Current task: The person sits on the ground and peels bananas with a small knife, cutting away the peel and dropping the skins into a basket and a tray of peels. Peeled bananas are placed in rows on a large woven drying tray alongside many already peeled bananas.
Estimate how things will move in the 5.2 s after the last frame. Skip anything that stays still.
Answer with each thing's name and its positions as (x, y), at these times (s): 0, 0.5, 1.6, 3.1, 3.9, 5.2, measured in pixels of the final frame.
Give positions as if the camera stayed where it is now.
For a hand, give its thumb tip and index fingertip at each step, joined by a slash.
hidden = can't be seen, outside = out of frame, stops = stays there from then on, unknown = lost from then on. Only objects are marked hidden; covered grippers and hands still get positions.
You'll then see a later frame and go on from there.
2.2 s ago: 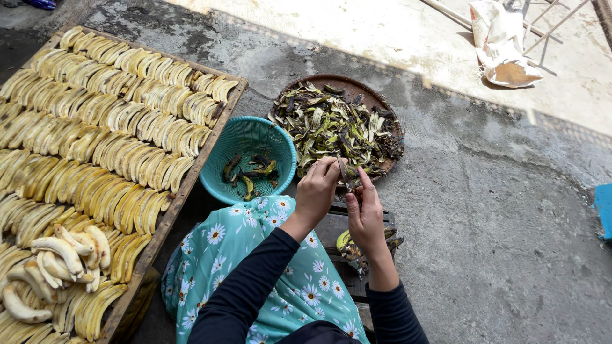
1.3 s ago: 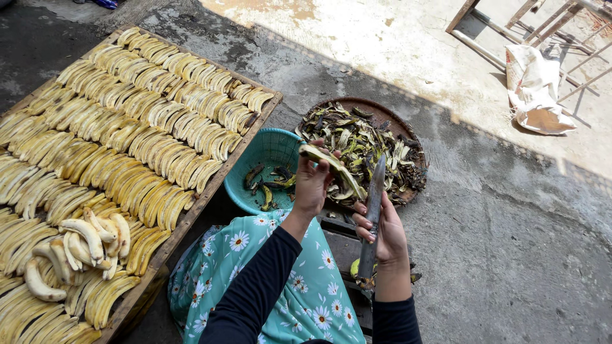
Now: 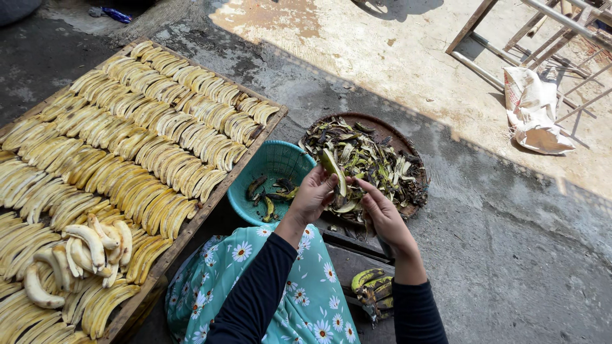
knife: hidden (410, 161) (416, 176) (403, 161) (345, 159) (361, 186)
banana: (334, 171) (334, 172) (347, 193) (346, 191) (342, 189) (327, 174)
left hand: (334, 175)/(336, 164) (333, 174)/(338, 169) (347, 190)/(353, 174) (356, 205)/(349, 179) (350, 186)/(349, 182) (311, 164)/(324, 160)
right hand: (365, 197)/(356, 179) (408, 171)/(422, 160) (416, 158)/(417, 142) (396, 151)/(389, 154) (342, 171)/(341, 164) (349, 187)/(344, 173)

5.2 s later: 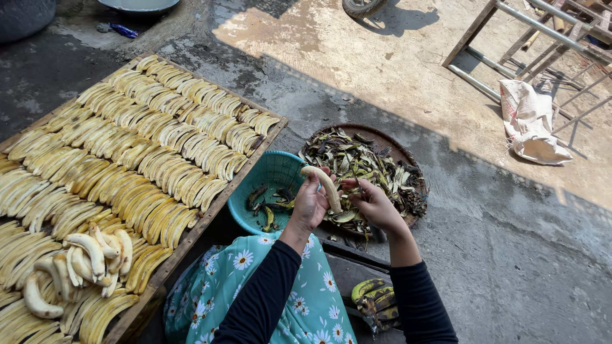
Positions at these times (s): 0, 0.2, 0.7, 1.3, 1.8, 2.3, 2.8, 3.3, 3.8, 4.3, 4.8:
knife: (360, 195) (353, 210) (442, 189) (340, 229) (314, 225) (311, 217) (317, 212) (323, 205) (329, 198) (431, 262) outside
banana: (326, 183) (318, 184) (309, 180) (302, 194) (304, 201) (303, 198) (307, 196) (313, 198) (294, 191) (45, 250) (73, 269)
left hand: (310, 173)/(323, 169) (305, 173)/(316, 167) (300, 167)/(301, 167) (287, 170)/(295, 165) (285, 174)/(296, 172) (279, 171)/(289, 168) (288, 175)/(299, 174) (295, 178)/(308, 174) (292, 174)/(294, 170) (56, 242)/(13, 243) (276, 183)/(265, 163)
right hand: (348, 196)/(343, 182) (335, 207)/(331, 200) (389, 193)/(383, 188) (344, 224)/(336, 204) (322, 233)/(315, 211) (320, 233)/(315, 209) (317, 223)/(312, 200) (316, 206)/(312, 184) (315, 194)/(309, 161) (442, 237)/(426, 236) (473, 332)/(447, 319)

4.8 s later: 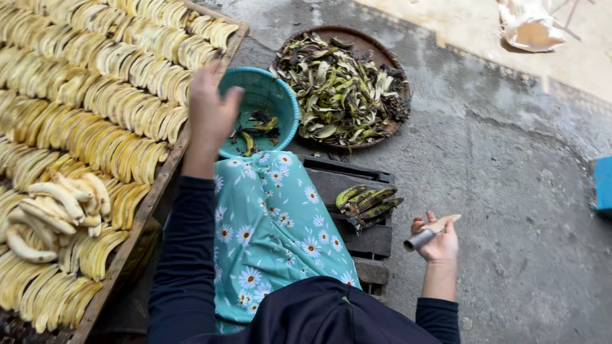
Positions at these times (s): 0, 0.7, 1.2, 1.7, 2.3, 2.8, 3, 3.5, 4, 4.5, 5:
knife: (431, 231) (393, 219) (403, 187) (370, 136) (368, 138) (366, 139) (371, 114) (298, 114) (312, 110) (340, 94) (367, 80)
banana: hidden hidden (392, 190) (360, 129) (345, 123) (309, 99) (284, 97) (292, 100) (295, 97) (320, 117) (317, 114)
bunch of unpeeled bananas: (368, 205) (371, 214) (354, 198) stops
left hand: (236, 96)/(218, 72) (371, 204)/(388, 192) (391, 197)/(394, 187) (356, 136)/(361, 115) (341, 131)/(350, 114) (308, 101)/(303, 81) (287, 94)/(280, 85) (297, 96)/(291, 83) (299, 98)/(285, 74) (318, 118)/(327, 95) (322, 110)/(321, 98)
right hand: (449, 218)/(426, 212) (377, 204)/(384, 203) (393, 177)/(392, 175) (375, 161)/(390, 133) (361, 131)/(359, 123) (378, 125)/(353, 130) (377, 106)/(376, 99) (317, 134)/(315, 103) (326, 131)/(321, 109) (367, 101)/(356, 82) (355, 75)/(356, 65)

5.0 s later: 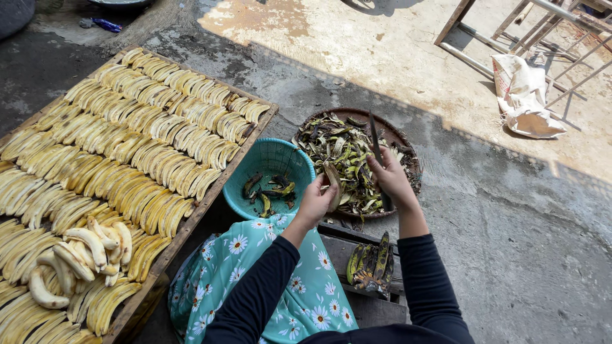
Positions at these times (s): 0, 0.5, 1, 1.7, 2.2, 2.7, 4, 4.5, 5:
knife: (379, 161) (347, 168) (351, 177) (327, 190) (370, 157) (351, 161) (363, 153) (313, 193) (315, 187)
banana: (333, 185) (329, 184) (329, 190) (320, 182) (321, 193) (321, 185) (305, 185) (294, 179) (298, 180)
left hand: (338, 183)/(338, 172) (320, 183)/(321, 179) (322, 177)/(332, 178) (337, 191)/(313, 162) (334, 195)/(330, 167) (315, 169)/(320, 163) (291, 163)/(291, 160) (289, 169)/(284, 166) (293, 169)/(289, 166)
right hand: (368, 156)/(370, 147) (337, 174)/(335, 173) (340, 183)/(337, 179) (338, 199)/(334, 194) (360, 167)/(360, 164) (338, 168)/(342, 156) (357, 166)/(366, 146) (316, 207)/(323, 180) (320, 202)/(325, 180)

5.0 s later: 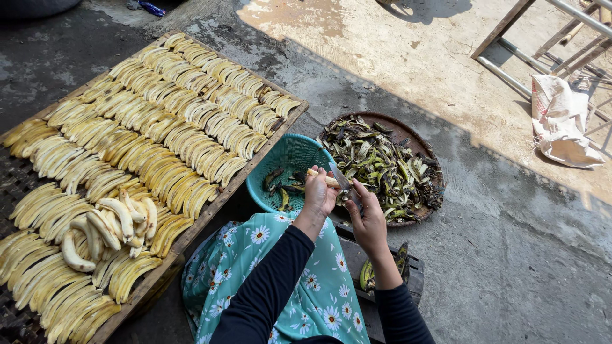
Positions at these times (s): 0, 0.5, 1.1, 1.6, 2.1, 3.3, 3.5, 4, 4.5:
knife: (345, 186) (360, 201) (432, 177) (451, 175) (332, 212) hidden hidden (364, 201) (400, 200)
banana: (324, 179) (337, 179) (328, 176) (320, 181) (319, 189) (327, 189) (329, 190) (324, 173) (142, 193)
left hand: (321, 167)/(317, 164) (324, 164)/(326, 158) (311, 160)/(322, 155) (306, 158)/(316, 155) (301, 159)/(312, 158) (313, 167)/(322, 167) (315, 166)/(324, 166) (332, 163)/(333, 158) (153, 192)/(134, 182)
right hand: (348, 202)/(356, 181) (363, 199)/(359, 182) (427, 187)/(441, 166) (450, 169)/(472, 154) (341, 218)/(334, 196) (333, 205)/(329, 186) (332, 202)/(330, 181) (337, 188)/(337, 162) (396, 215)/(407, 200)

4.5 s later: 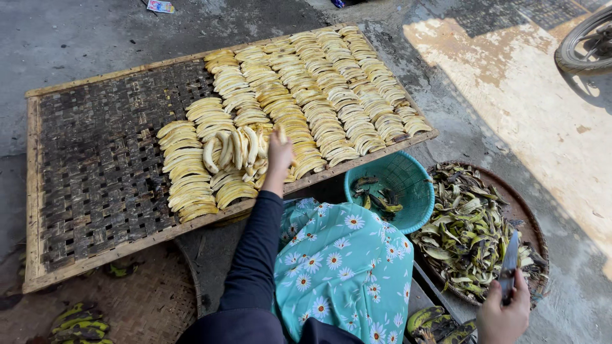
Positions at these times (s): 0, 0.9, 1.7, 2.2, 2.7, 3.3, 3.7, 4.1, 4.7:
knife: (509, 268) outside outside outside outside (528, 300) (522, 277) (517, 267) (519, 262)
banana: (281, 136) (223, 153) stops
banana: hidden hidden hidden (465, 317) (498, 320) (498, 269) (497, 254) (492, 250) (492, 248)
bunch of unpeeled bananas: (438, 327) (438, 327) (456, 335) (459, 334) (458, 329) stops
left hand: (292, 139)/(283, 124) (480, 248)/(480, 232) outside/(462, 343) outside/(480, 341) (508, 334)/(502, 333) (497, 283)/(517, 279) (495, 268)/(515, 262) (489, 257)/(509, 253) (490, 261)/(511, 256)
right hand: (495, 279)/(517, 272) outside outside outside outside (525, 315)/(547, 303) (519, 292)/(532, 280) (512, 284)/(528, 273) (515, 280)/(526, 274)

